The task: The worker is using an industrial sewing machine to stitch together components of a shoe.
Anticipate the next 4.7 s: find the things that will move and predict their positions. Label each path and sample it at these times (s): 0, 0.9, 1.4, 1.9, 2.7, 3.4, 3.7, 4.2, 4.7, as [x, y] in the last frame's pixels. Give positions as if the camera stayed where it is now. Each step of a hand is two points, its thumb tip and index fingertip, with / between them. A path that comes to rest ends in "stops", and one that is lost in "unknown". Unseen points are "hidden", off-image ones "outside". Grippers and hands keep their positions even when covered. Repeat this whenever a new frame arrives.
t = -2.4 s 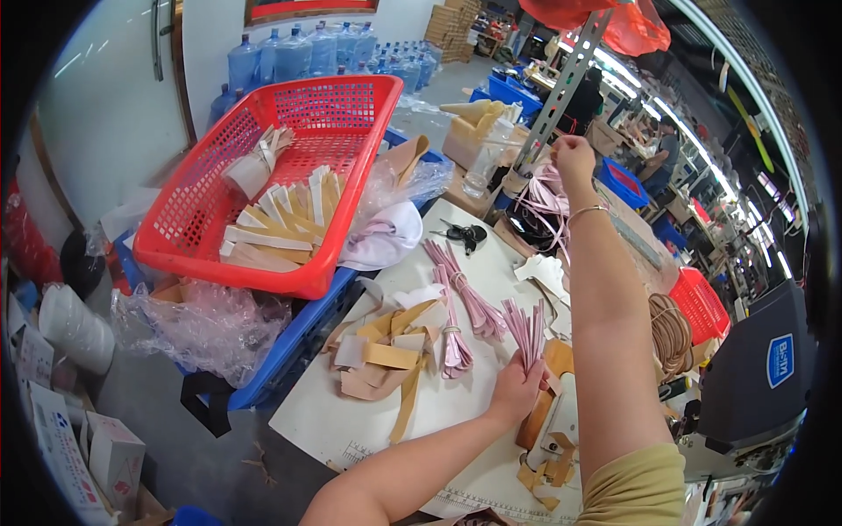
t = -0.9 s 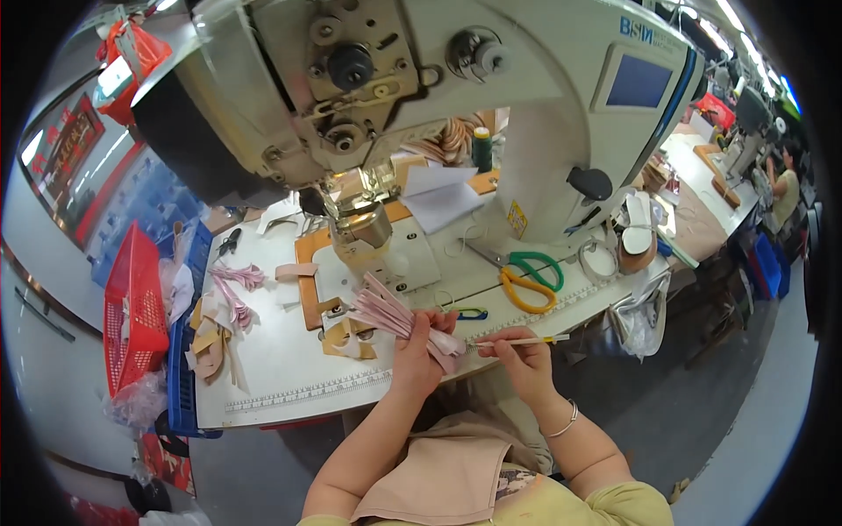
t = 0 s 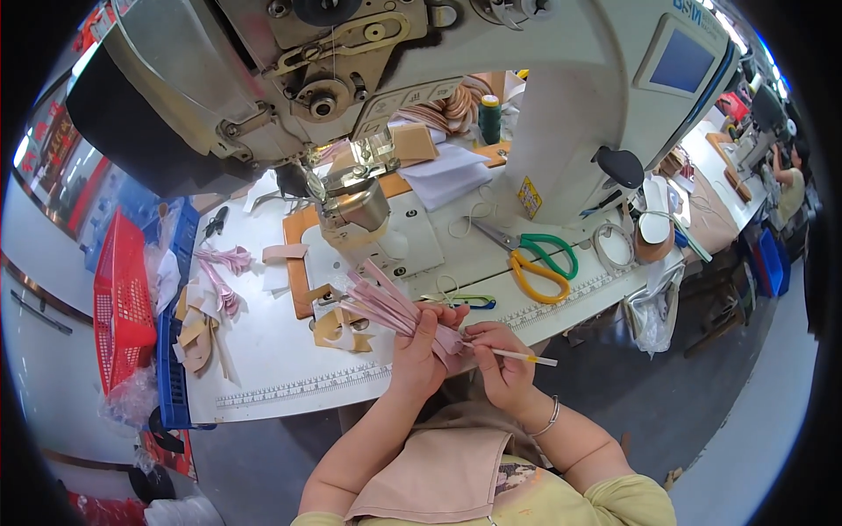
bundle of pink strips: [403, 316] [404, 324] [404, 327] [403, 324] [418, 319] [444, 307] [460, 247] [461, 254] [461, 254]
thin white pen with yellow band: [510, 354] [518, 358] [513, 360] [515, 356] [483, 313] hidden hidden hidden hidden
left hand: [428, 315]/[437, 312] [406, 313]/[422, 313] [405, 315]/[420, 313] [406, 315]/[420, 313] [441, 327]/[451, 323] [469, 306]/[474, 297] [489, 250]/[484, 247] [316, 307]/[314, 293] [319, 306]/[317, 301]
right hand: [473, 349]/[475, 344] [486, 354]/[484, 353] [480, 356]/[479, 352] [481, 354]/[479, 352] [462, 319]/[461, 318] [626, 240]/[625, 223] [577, 252]/[576, 238] [504, 293]/[503, 286] [336, 302]/[344, 287]

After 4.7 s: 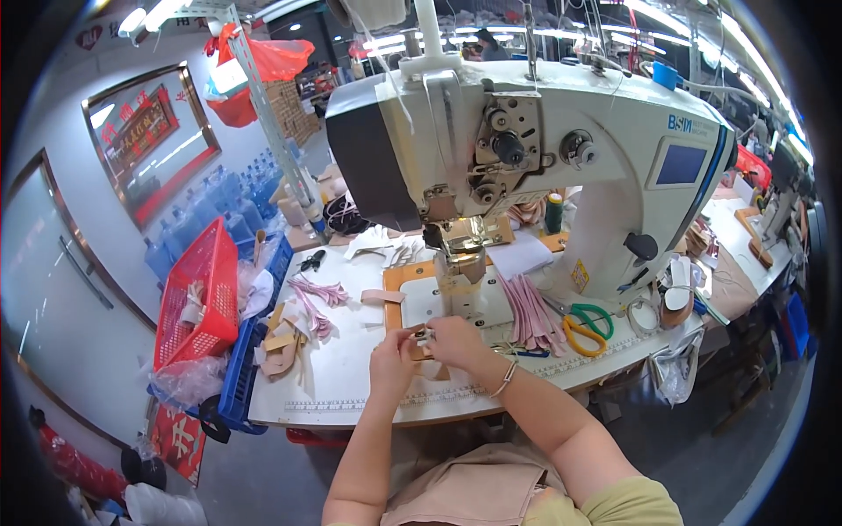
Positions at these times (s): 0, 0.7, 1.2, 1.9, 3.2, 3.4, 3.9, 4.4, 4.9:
tan shoe strap piece: [418, 348] [431, 353] [440, 377] [434, 371] [412, 321] [410, 328] [414, 327] [414, 329] [427, 334]
single pink strip: hidden hidden hidden hidden [425, 336] [424, 343] [422, 343] [421, 341] [434, 351]
left hand: [408, 342]/[406, 338] [415, 339]/[421, 339] [430, 361]/[438, 350] [425, 365]/[440, 349] [400, 291]/[414, 282] [396, 294]/[410, 284] [394, 299]/[406, 287] [402, 306]/[413, 293] [422, 320]/[435, 305]
right hand: [423, 340]/[430, 332] [453, 374]/[456, 368] [552, 311]/[553, 309] [547, 288]/[548, 286] [443, 338]/[427, 351] [438, 358]/[429, 357] [447, 388]/[439, 353] [447, 370]/[449, 348] [435, 355]/[444, 342]

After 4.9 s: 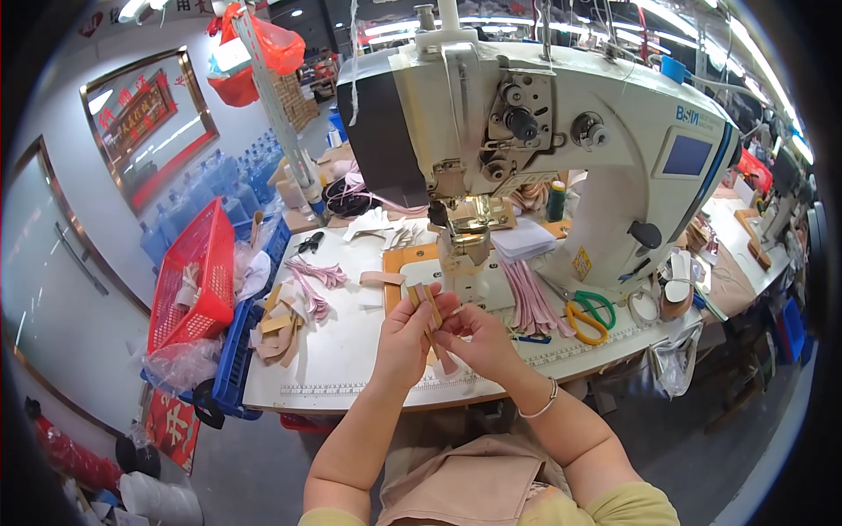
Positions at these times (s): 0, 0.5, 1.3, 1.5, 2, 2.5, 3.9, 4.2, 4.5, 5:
tan shoe strap piece: [429, 316] [459, 296] [459, 280] [459, 281] [460, 283] [460, 274] [460, 274] [449, 269] [441, 269] [438, 275]
single pink strip: [435, 334] [471, 321] [468, 300] [467, 301] [466, 303] [464, 295] [460, 288] [454, 291] [444, 291] [435, 293]
left hand: [425, 301]/[438, 287] [449, 277]/[457, 281] [455, 250]/[452, 271] [457, 251]/[452, 272] [458, 253]/[450, 277] [469, 309]/[466, 319] [452, 285]/[448, 279] [442, 253]/[437, 246] [438, 256]/[432, 242] [433, 253]/[429, 245]
right hand: [437, 337]/[446, 325] [459, 301]/[459, 314] [460, 271]/[461, 281] [461, 271]/[459, 283] [462, 277]/[460, 287] [485, 329]/[475, 340] [501, 262]/[494, 261] [502, 218]/[497, 221] [643, 231]/[642, 228] [742, 136]/[732, 132]

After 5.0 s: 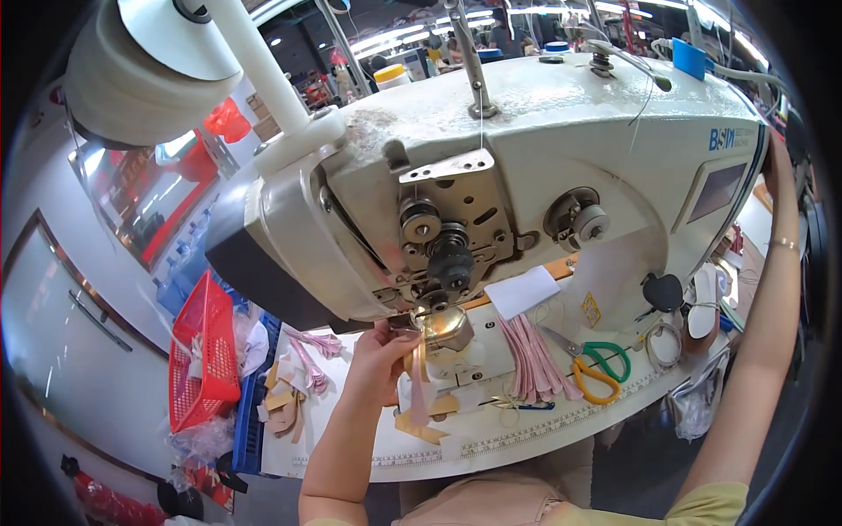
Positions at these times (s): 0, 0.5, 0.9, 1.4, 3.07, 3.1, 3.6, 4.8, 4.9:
tan shoe strap piece: [420, 359] [378, 438] [394, 431] [387, 433] [423, 388] [429, 388] [425, 353] [402, 372] [401, 373]
single pink strip: [418, 379] [375, 459] [400, 448] [395, 455] hidden hidden hidden [410, 388] [409, 389]
left hand: [411, 336]/[408, 324] [371, 429]/[374, 419] [388, 416]/[391, 410] [374, 411]/[381, 414] [424, 389]/[426, 389] [429, 393]/[429, 393] [423, 365]/[425, 362] [383, 359]/[390, 358] [383, 360]/[390, 358]
right hand: [762, 118]/[750, 113] [462, 379]/[452, 364] [427, 376]/[419, 372] [429, 370]/[419, 365] [492, 339]/[493, 322] [491, 317]/[492, 299] [470, 281]/[480, 268] [450, 261]/[448, 251] [449, 260]/[450, 253]

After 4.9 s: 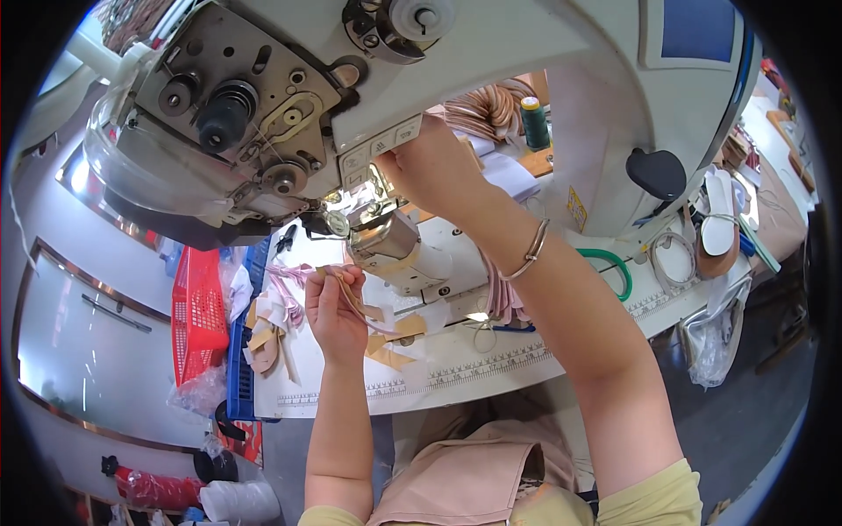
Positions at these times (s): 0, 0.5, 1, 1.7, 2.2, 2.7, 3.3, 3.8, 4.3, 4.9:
tan shoe strap piece: [347, 292] [346, 289] [345, 290] [339, 289] [341, 287] [340, 287] [342, 286] [344, 262] [349, 293] [362, 287]
left hand: [327, 279]/[333, 277] [326, 278]/[331, 273] [327, 276]/[331, 273] [322, 276]/[327, 271] [323, 275]/[330, 271] [322, 275]/[329, 271] [324, 275]/[329, 270] [339, 270]/[340, 268] [330, 268]/[335, 267] [353, 282]/[359, 285]
right hand: [369, 155]/[369, 147] [368, 153]/[369, 130] [371, 155]/[366, 142] [372, 150]/[365, 132] [366, 155]/[368, 138] [370, 153]/[369, 146] [369, 155]/[364, 145] [387, 141]/[388, 125] [375, 271]/[382, 245] [365, 275]/[374, 274]

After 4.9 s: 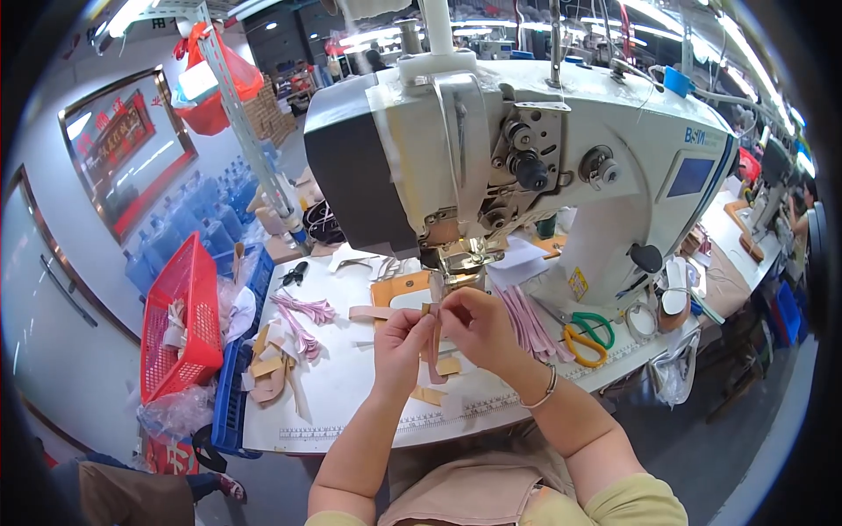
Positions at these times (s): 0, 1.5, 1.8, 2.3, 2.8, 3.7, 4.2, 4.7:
tan shoe strap piece: [433, 322] [452, 319] stops
single pink strip: [433, 337] [465, 338] [462, 336] stops
left hand: [425, 317]/[428, 320] [426, 307]/[440, 288] [429, 310]/[441, 291] [428, 310]/[440, 292] [431, 312]/[443, 291] [433, 304]/[440, 286] [438, 309]/[447, 294] [442, 308]/[446, 288]
right hand: [441, 312]/[447, 312] [457, 296]/[485, 295] [455, 294]/[483, 296] [456, 295]/[486, 297] [457, 295]/[483, 299] [457, 299]/[477, 299] [456, 316]/[454, 326] [456, 312]/[455, 321]

